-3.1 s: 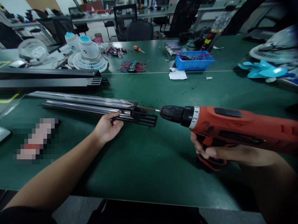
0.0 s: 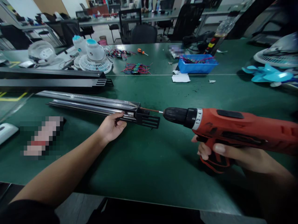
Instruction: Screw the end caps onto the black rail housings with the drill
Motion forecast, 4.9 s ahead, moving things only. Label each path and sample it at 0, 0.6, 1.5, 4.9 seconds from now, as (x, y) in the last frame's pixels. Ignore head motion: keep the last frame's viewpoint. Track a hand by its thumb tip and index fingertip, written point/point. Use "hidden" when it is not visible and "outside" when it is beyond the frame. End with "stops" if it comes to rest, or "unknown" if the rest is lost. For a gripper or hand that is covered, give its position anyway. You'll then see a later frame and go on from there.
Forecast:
left hand: (124, 114)/(118, 112) (124, 114)/(119, 112) (125, 111)/(127, 104) (124, 113)/(126, 103)
right hand: (209, 144)/(199, 148) (205, 140)/(204, 156) (209, 141)/(203, 150) (202, 152)/(196, 140)

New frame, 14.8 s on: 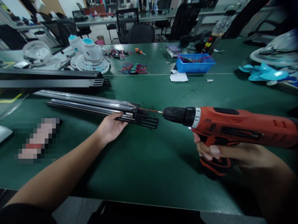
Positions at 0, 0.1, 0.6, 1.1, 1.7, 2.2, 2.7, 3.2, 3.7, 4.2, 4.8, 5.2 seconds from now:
red and black cordless drill: (225, 130) (225, 130) (225, 130) (225, 130) (223, 129) (214, 126) (211, 126) (208, 124) (205, 123) (204, 125) stops
left hand: (123, 114)/(125, 105) (123, 114)/(124, 105) (123, 114)/(124, 105) (122, 114)/(124, 105) (123, 114)/(124, 105) (122, 112)/(123, 107) (120, 113)/(120, 108) (121, 112)/(123, 111) (121, 113)/(126, 114) (137, 124)/(134, 128) (147, 119)/(149, 121) (146, 117)/(147, 120)
right hand: (206, 146)/(195, 140) (206, 146)/(195, 140) (206, 146)/(196, 140) (207, 147)/(196, 140) (208, 146)/(195, 139) (208, 138)/(192, 136) (204, 136)/(190, 134) (200, 132)/(189, 132) (197, 130)/(189, 129) (197, 132)/(189, 131) stops

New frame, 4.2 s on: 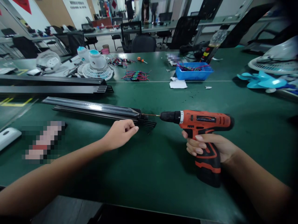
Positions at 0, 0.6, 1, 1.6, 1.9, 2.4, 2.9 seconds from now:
left hand: (137, 128)/(134, 133) (147, 124)/(149, 126) (146, 122)/(147, 124) (147, 122)/(146, 124) (147, 122)/(147, 124) (148, 123)/(148, 124) (149, 123)/(149, 123)

